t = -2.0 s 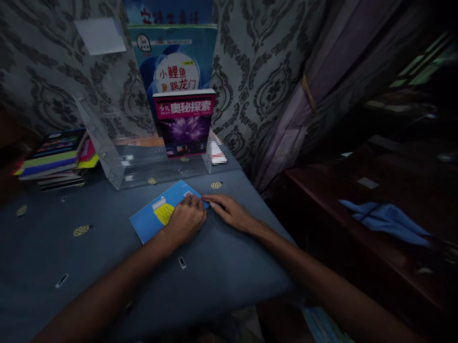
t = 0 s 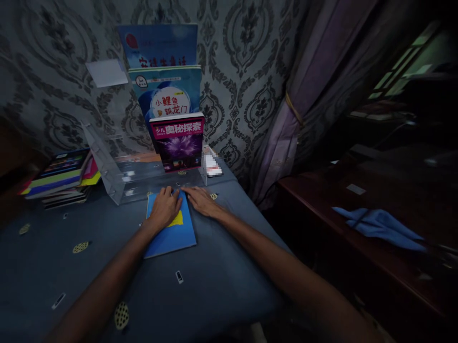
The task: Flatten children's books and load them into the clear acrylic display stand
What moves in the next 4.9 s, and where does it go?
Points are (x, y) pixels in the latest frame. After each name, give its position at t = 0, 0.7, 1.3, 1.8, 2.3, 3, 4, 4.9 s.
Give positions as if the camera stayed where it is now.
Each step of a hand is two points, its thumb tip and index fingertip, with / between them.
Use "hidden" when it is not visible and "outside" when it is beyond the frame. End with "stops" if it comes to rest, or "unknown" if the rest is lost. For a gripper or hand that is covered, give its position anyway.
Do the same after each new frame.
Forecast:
left hand: (181, 198)/(179, 193) (181, 197)/(183, 191) (178, 200)/(184, 193) (178, 201)/(185, 196) (176, 206)/(185, 201) (175, 217)/(186, 212) (187, 247)/(189, 223) (188, 243)/(189, 232)
right hand: (188, 196)/(180, 188) (192, 202)/(180, 194) (190, 204)/(179, 200) (192, 210)/(180, 204) (195, 214)/(181, 208) (198, 218)/(181, 214) (201, 231)/(184, 233) (199, 241)/(184, 240)

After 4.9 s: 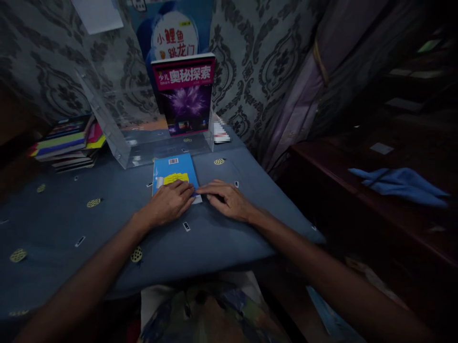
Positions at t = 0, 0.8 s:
left hand: (195, 199)/(197, 192) (179, 165)/(192, 160)
right hand: (207, 197)/(192, 195) (202, 202)/(197, 203)

